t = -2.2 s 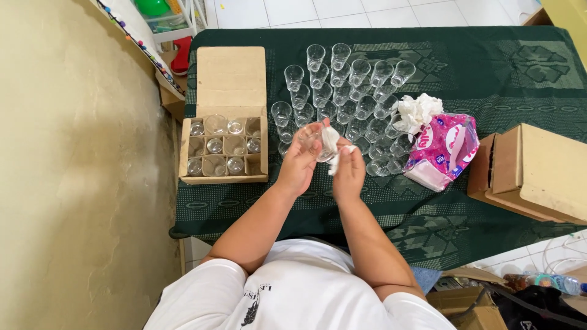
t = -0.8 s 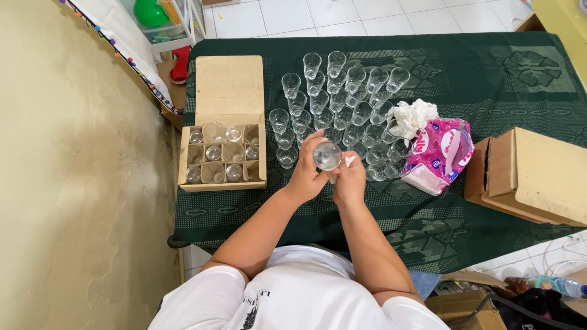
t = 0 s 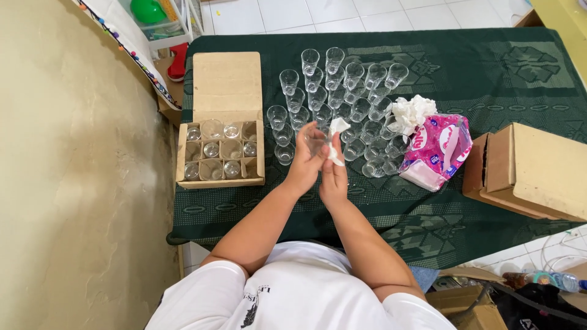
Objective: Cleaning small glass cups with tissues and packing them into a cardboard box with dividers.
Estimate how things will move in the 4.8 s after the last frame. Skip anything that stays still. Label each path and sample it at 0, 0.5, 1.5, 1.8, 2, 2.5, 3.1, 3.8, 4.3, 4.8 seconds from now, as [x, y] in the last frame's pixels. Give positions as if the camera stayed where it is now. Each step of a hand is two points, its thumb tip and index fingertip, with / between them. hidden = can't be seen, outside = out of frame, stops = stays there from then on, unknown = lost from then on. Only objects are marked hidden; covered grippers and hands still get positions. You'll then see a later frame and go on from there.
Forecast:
small clear glass cup: [317, 142] [321, 134] [323, 130] [323, 137] [323, 135] [335, 144] [330, 153] [333, 141] [326, 142] [326, 139]
crumpled white tissue: [337, 136] [330, 113] [335, 121] [323, 135] [314, 132] [326, 147] [325, 155] [325, 147] [319, 143] [320, 140]
left hand: [328, 149]/[315, 124] [333, 141]/[319, 114] [336, 139]/[323, 114] [319, 120]/[325, 127] [328, 126]/[326, 125] [337, 152]/[334, 136] [331, 136]/[328, 145] [334, 159]/[332, 135] [313, 130]/[322, 139] [319, 146]/[324, 127]
right hand: [328, 160]/[336, 137] [348, 132]/[331, 113] [336, 139]/[340, 125] [319, 165]/[320, 139] [325, 152]/[319, 143] [331, 164]/[325, 141] [331, 163]/[324, 159] [329, 162]/[325, 144] [322, 159]/[320, 148] [329, 156]/[315, 145]

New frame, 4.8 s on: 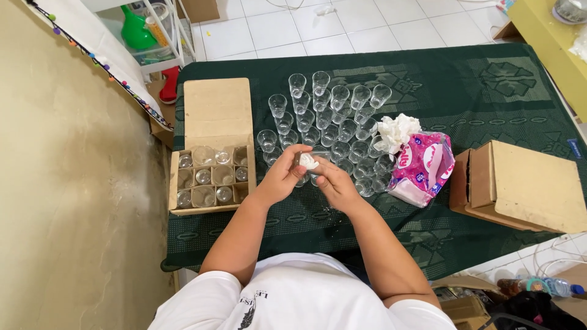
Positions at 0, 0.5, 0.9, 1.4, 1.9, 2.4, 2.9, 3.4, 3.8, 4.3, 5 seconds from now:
crumpled white tissue: [308, 161] [311, 161] [310, 162] [313, 161] [321, 162] [322, 159] [316, 160] [318, 163] [322, 159] [312, 165] [319, 161]
left hand: [307, 168]/[311, 148] [312, 172]/[310, 156] [304, 150]/[314, 148] [316, 166]/[315, 150] [325, 174]/[322, 161] [311, 161]/[316, 136] [312, 161]/[316, 145] [318, 169]/[321, 155] [316, 166]/[328, 165] [309, 159]/[315, 148] [318, 169]/[321, 163]
right hand: [317, 177]/[304, 165] [314, 172]/[306, 163] [313, 175]/[309, 165] [316, 173]/[310, 163] [328, 170]/[319, 160] [326, 169]/[322, 158] [316, 171]/[311, 163] [324, 172]/[315, 162] [331, 166]/[323, 160] [313, 180]/[309, 166] [331, 167]/[317, 159]

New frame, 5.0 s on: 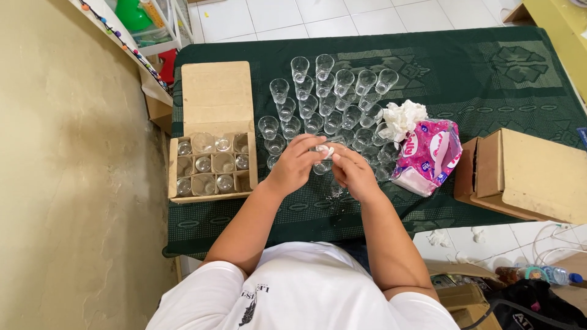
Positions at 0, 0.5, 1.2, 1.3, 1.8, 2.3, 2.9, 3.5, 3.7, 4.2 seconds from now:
small clear glass cup: [328, 149] [332, 150] [328, 150] [330, 152] [320, 141] [313, 137] [316, 152] [319, 147] [318, 144] [325, 146]
crumpled white tissue: [325, 150] [328, 151] [325, 153] [330, 154] [367, 144] [357, 146] [325, 139] [329, 134] [333, 136] [335, 136]
left hand: [323, 159]/[327, 152] [313, 150]/[324, 134] [319, 160]/[321, 145] [321, 159]/[325, 151] [313, 150]/[313, 141] [298, 145]/[301, 129] [314, 148]/[306, 127] [324, 151]/[317, 130] [320, 151]/[308, 127] [316, 151]/[323, 134]
right hand: [337, 156]/[322, 148] [336, 157]/[327, 151] [333, 163]/[321, 147] [332, 164]/[327, 156] [356, 148]/[363, 143] [365, 149]/[364, 139] [319, 166]/[321, 155] [335, 155]/[342, 131] [328, 160]/[343, 137] [346, 149]/[346, 127]

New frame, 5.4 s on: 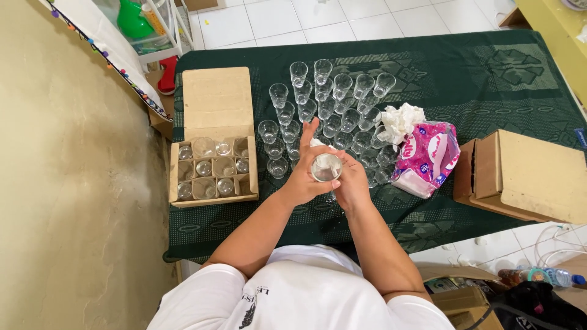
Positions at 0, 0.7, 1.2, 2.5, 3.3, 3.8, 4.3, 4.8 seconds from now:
small clear glass cup: [326, 167] [323, 157] [318, 168] [316, 169] [329, 154] [332, 152] [334, 148] [328, 143]
crumpled white tissue: [323, 156] [348, 146] [321, 165] hidden [327, 148] [339, 156] [347, 154] [355, 145]
left hand: [341, 181]/[334, 152] [338, 175]/[317, 145] [318, 148]/[331, 161] [331, 155]/[328, 167] [338, 156]/[340, 138] [342, 166]/[343, 143] [335, 157]/[342, 138] [337, 164]/[329, 128]
right hand: [340, 150]/[326, 156] [344, 158]/[357, 154] [312, 190]/[309, 174] [326, 174]/[309, 171] [335, 159]/[326, 157] [328, 169]/[330, 157] [328, 160]/[337, 158] [353, 134]/[346, 125]

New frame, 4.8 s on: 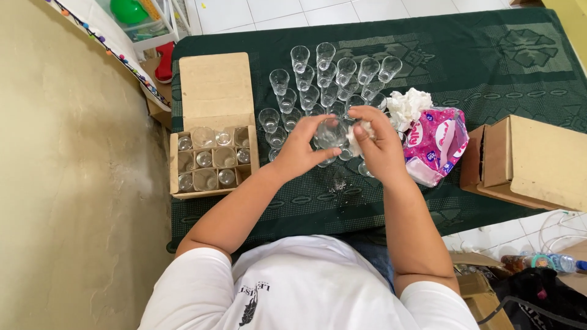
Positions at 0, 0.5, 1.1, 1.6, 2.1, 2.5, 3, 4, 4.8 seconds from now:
small clear glass cup: [331, 134] [347, 164] stops
crumpled white tissue: [359, 136] [369, 157] [362, 160] [414, 113] hidden hidden hidden hidden hidden
white tissue sheet: hidden hidden hidden hidden hidden hidden [435, 140] [458, 138] [399, 104]
left hand: [340, 155]/[332, 118] [345, 175]/[347, 149] [344, 180]/[345, 156] [357, 176]/[351, 153] [403, 116]/[403, 112] [409, 120]/[412, 109] [431, 152]/[426, 146] [425, 161]/[420, 150] [378, 109]/[379, 100]
right hand: [357, 125]/[350, 115] [356, 158]/[355, 153] [356, 161]/[355, 158] [415, 119]/[412, 112] [404, 113]/[406, 118] [428, 114]/[423, 103] [446, 150]/[444, 145] [484, 136]/[509, 137] [413, 145]/[433, 126]

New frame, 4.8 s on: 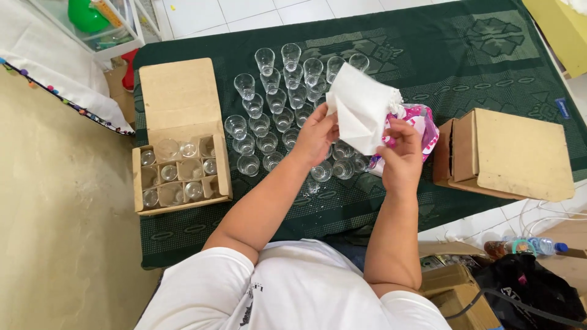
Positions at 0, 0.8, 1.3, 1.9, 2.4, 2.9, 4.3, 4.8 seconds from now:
white tissue sheet: [360, 107] [329, 140] [308, 148] [299, 172] [272, 158] [274, 154] [271, 156] [270, 158]
left hand: [340, 114]/[341, 104] [306, 165]/[276, 120] [286, 158]/[276, 129] [272, 153]/[277, 154] [208, 166]/[208, 163] [215, 171]/[210, 164] [216, 175]/[210, 161] [216, 171]/[211, 157]
right hand: [378, 148]/[395, 128] [346, 146]/[377, 121] [329, 159]/[343, 137] [330, 156]/[336, 148] [260, 157]/[258, 148] [222, 167]/[227, 165] [224, 174]/[229, 161] [222, 171]/[226, 158]

